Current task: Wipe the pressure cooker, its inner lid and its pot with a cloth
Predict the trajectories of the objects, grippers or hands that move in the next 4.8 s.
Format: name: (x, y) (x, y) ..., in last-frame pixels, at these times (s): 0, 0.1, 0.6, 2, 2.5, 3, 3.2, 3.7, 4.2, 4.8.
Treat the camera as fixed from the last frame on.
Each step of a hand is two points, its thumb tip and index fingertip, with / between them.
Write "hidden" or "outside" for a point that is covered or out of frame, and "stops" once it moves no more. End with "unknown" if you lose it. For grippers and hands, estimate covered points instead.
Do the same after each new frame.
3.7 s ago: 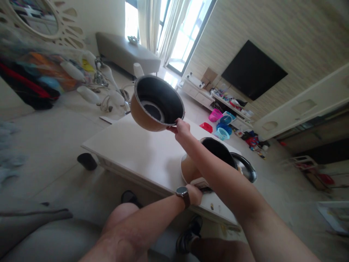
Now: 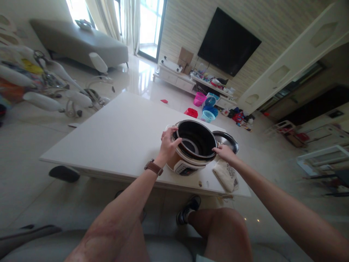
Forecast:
cream and maroon pressure cooker lid: (225, 143) (225, 143) (225, 143) (225, 143) (225, 143) (225, 141) (226, 141) (249, 147) outside hidden
right hand: (213, 149)/(216, 154) (213, 148)/(216, 155) (215, 144)/(213, 138) (221, 142)/(219, 138) (232, 156)/(233, 158) (225, 153)/(226, 151) (226, 152)/(227, 150) (248, 161)/(249, 158) (304, 181)/(312, 178) (326, 164)/(303, 151)

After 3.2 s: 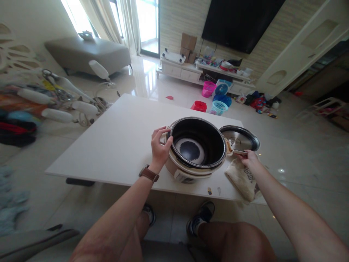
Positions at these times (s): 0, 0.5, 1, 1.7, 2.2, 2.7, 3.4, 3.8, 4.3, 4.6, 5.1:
cream and maroon pressure cooker lid: (239, 140) (272, 151) hidden hidden hidden hidden (194, 141) (193, 144) (196, 144) stops
left hand: (170, 136)/(171, 131) (168, 137)/(169, 132) (270, 176)/(257, 161) (240, 181)/(260, 170) (241, 187)/(257, 182) (158, 131)/(160, 128) (161, 139)/(162, 127) (163, 140)/(165, 128) (170, 141)/(171, 131) (171, 139)/(171, 129) (171, 138)/(171, 128)
right hand: (242, 150)/(244, 147) (275, 162)/(277, 158) outside outside unknown

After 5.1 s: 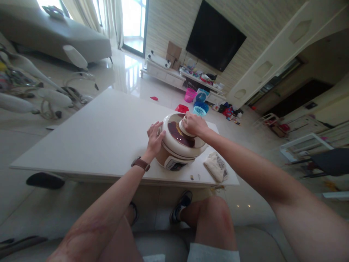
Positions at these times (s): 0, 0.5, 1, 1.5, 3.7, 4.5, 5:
cream and maroon pressure cooker lid: (184, 134) (184, 136) (183, 135) (184, 134) (187, 124) stops
brown and cream pressure cooker body: (177, 156) (177, 156) (177, 156) (177, 156) (187, 128) (187, 136) (191, 145)
left hand: (164, 131)/(163, 123) (161, 129)/(162, 124) (158, 127)/(158, 122) (159, 128)/(159, 123) (169, 125)/(163, 122) (162, 113)/(162, 116) (159, 138)/(159, 138)
right hand: (183, 120)/(186, 117) (182, 122)/(185, 120) (182, 122)/(184, 120) (184, 125)/(183, 122) (196, 133)/(195, 133) (205, 127)/(205, 130) (217, 160)/(221, 160)

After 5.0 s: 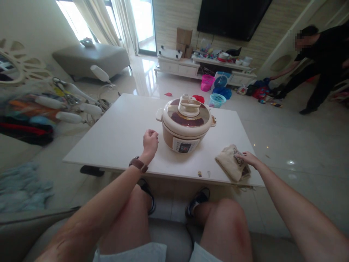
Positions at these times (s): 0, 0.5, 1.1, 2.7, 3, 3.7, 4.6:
beige patterned cloth: (233, 163) (223, 165) (160, 141) hidden (170, 108) (158, 112) (154, 120)
left hand: (157, 133)/(157, 133) (193, 169)/(192, 170) (149, 131)/(157, 131) unknown
right hand: (235, 155)/(240, 154) (226, 163)/(225, 160) (215, 143)/(215, 142) (208, 132)/(211, 126) (207, 132)/(210, 125) (208, 133)/(209, 127) (205, 133)/(209, 126)

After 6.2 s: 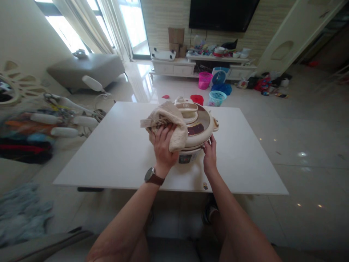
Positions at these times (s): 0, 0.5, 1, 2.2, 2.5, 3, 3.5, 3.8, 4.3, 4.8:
beige patterned cloth: (167, 125) (167, 126) (189, 147) (188, 143) (165, 138) (156, 139) (160, 147) (160, 147) (166, 154) (182, 165)
left hand: (179, 143)/(175, 126) (179, 145)/(176, 128) (191, 167)/(198, 154) (187, 164)/(193, 157) (175, 156)/(172, 143) (159, 136)/(161, 134) (162, 143)/(164, 141) (165, 146)/(167, 143) (164, 150)/(171, 147) (182, 162)/(189, 158)

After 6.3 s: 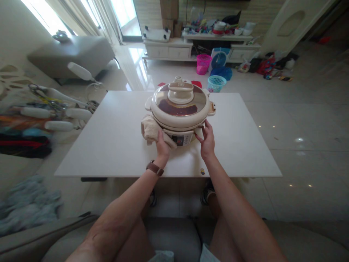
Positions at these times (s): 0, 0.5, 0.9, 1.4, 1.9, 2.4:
right hand: (206, 127)/(205, 118) (187, 136)/(205, 118) stops

